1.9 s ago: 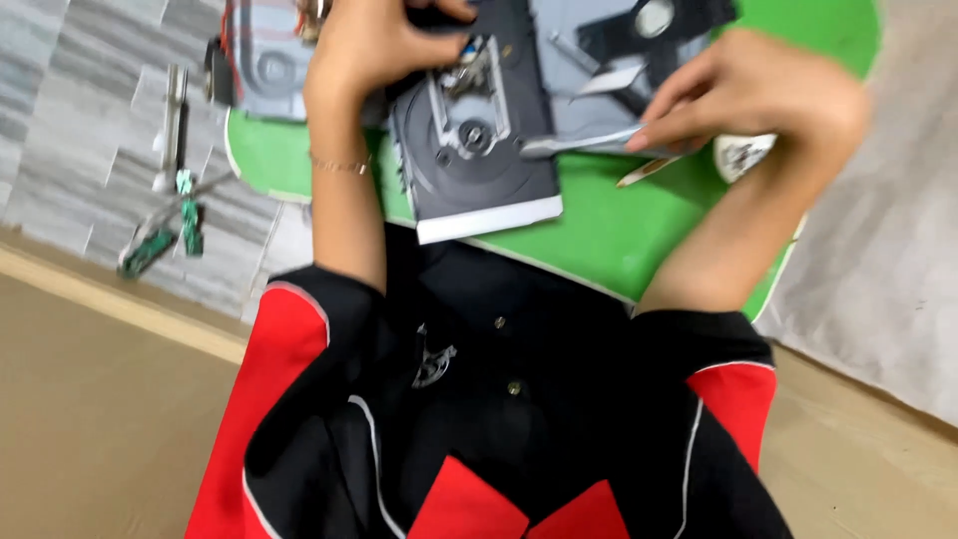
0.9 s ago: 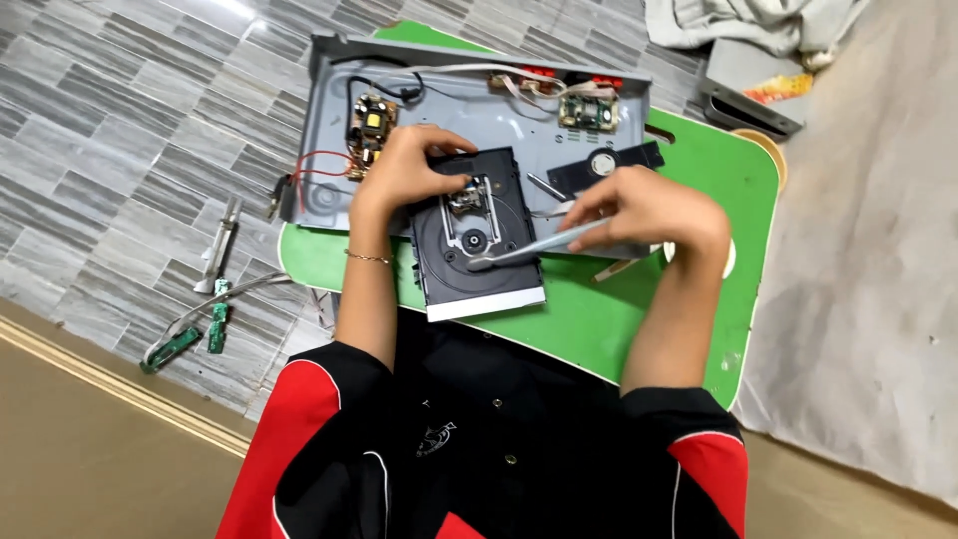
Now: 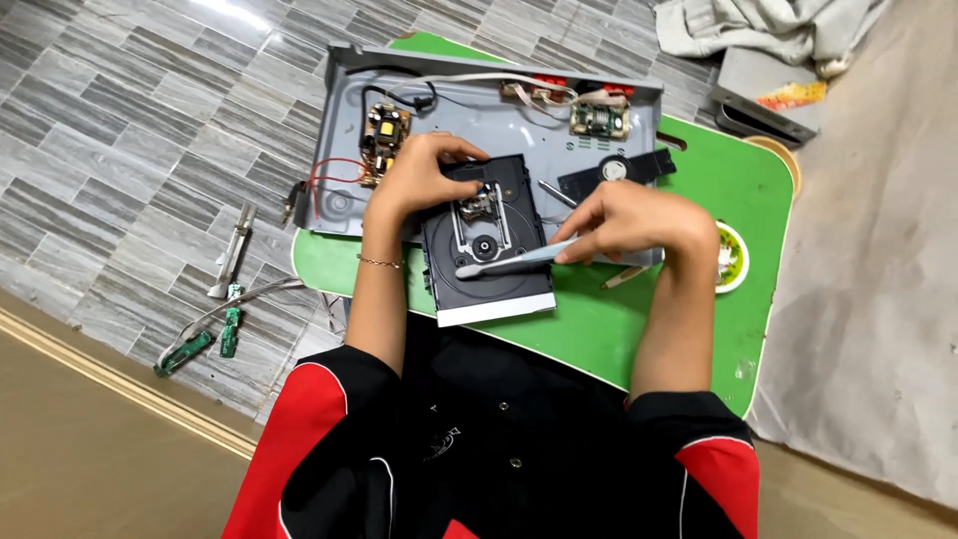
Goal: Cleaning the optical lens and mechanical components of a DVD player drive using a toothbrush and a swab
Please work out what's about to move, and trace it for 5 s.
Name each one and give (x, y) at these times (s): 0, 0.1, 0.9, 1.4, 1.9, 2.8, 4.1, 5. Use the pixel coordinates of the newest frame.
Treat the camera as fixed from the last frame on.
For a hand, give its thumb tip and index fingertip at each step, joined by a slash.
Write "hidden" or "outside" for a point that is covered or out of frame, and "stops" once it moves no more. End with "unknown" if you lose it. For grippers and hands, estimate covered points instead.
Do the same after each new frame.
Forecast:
light blue toothbrush: (527, 259) (527, 256) (503, 254) (527, 230) (522, 251) (557, 199) (437, 350) (459, 309)
black DVD drive mechanism: (485, 238) (483, 238) (479, 243) (489, 246) (481, 259) (480, 260) (481, 250) (479, 243)
left hand: (474, 188)/(483, 156) (473, 188)/(482, 157) (468, 191)/(479, 161) (479, 196)/(484, 167) (467, 177)/(476, 167) (470, 184)/(476, 178) (466, 177)/(474, 166) (466, 167)/(472, 155)
right hand: (574, 263)/(557, 253) (572, 263)/(556, 252) (547, 261)/(534, 240) (575, 238)/(569, 219) (572, 248)/(567, 230) (590, 174)/(588, 166) (462, 416)/(462, 410) (501, 386)/(479, 376)

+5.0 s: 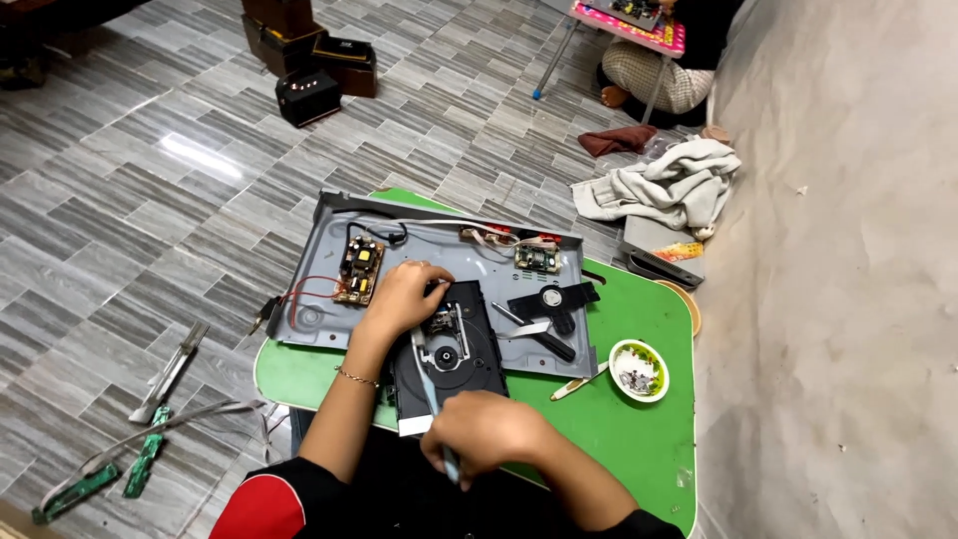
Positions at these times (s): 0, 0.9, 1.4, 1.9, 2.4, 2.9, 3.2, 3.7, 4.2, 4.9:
right hand: (471, 486)/(450, 476) (457, 505)/(448, 473) (440, 518)/(417, 482) (430, 501)/(426, 459) (438, 486)/(444, 465) (461, 535)/(466, 512) (458, 524)/(462, 504) (458, 523)/(464, 508) (457, 521)/(462, 507) (439, 500)/(436, 487)

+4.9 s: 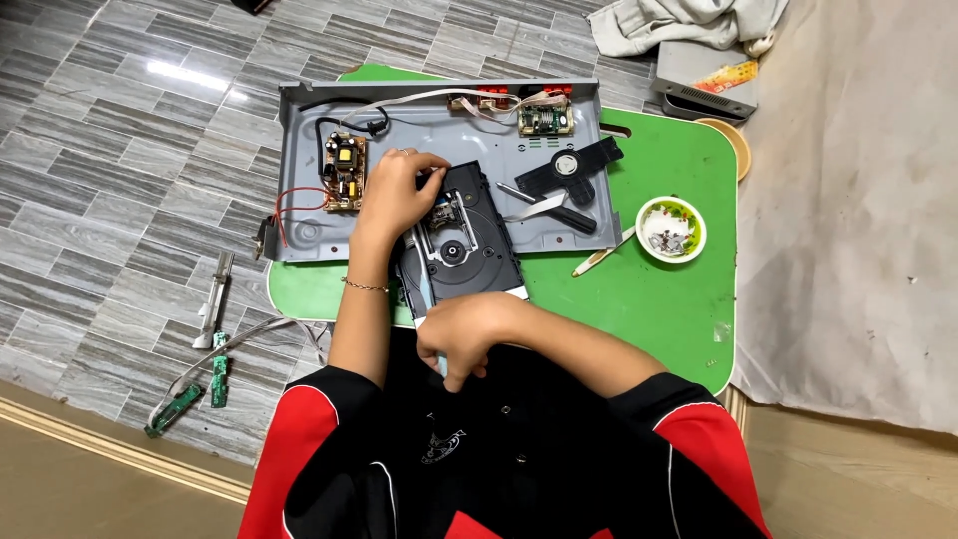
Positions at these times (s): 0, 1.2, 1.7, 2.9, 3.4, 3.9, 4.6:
light blue toothbrush: (430, 304) (535, 216) (526, 158) (537, 153) (540, 187) (529, 215) (459, 199)
left hand: (439, 175)/(444, 170) (442, 181)/(446, 177) (442, 182)/(446, 178) (442, 179)/(446, 174) (441, 181)/(445, 176) (441, 179)/(445, 176) (423, 155)/(430, 148)
right hand: (457, 386)/(455, 374) (503, 159)/(541, 195) (546, 105)/(542, 131) (561, 130)/(562, 141) (553, 160)/(561, 167) (527, 186)/(539, 192) (470, 174)/(480, 172)

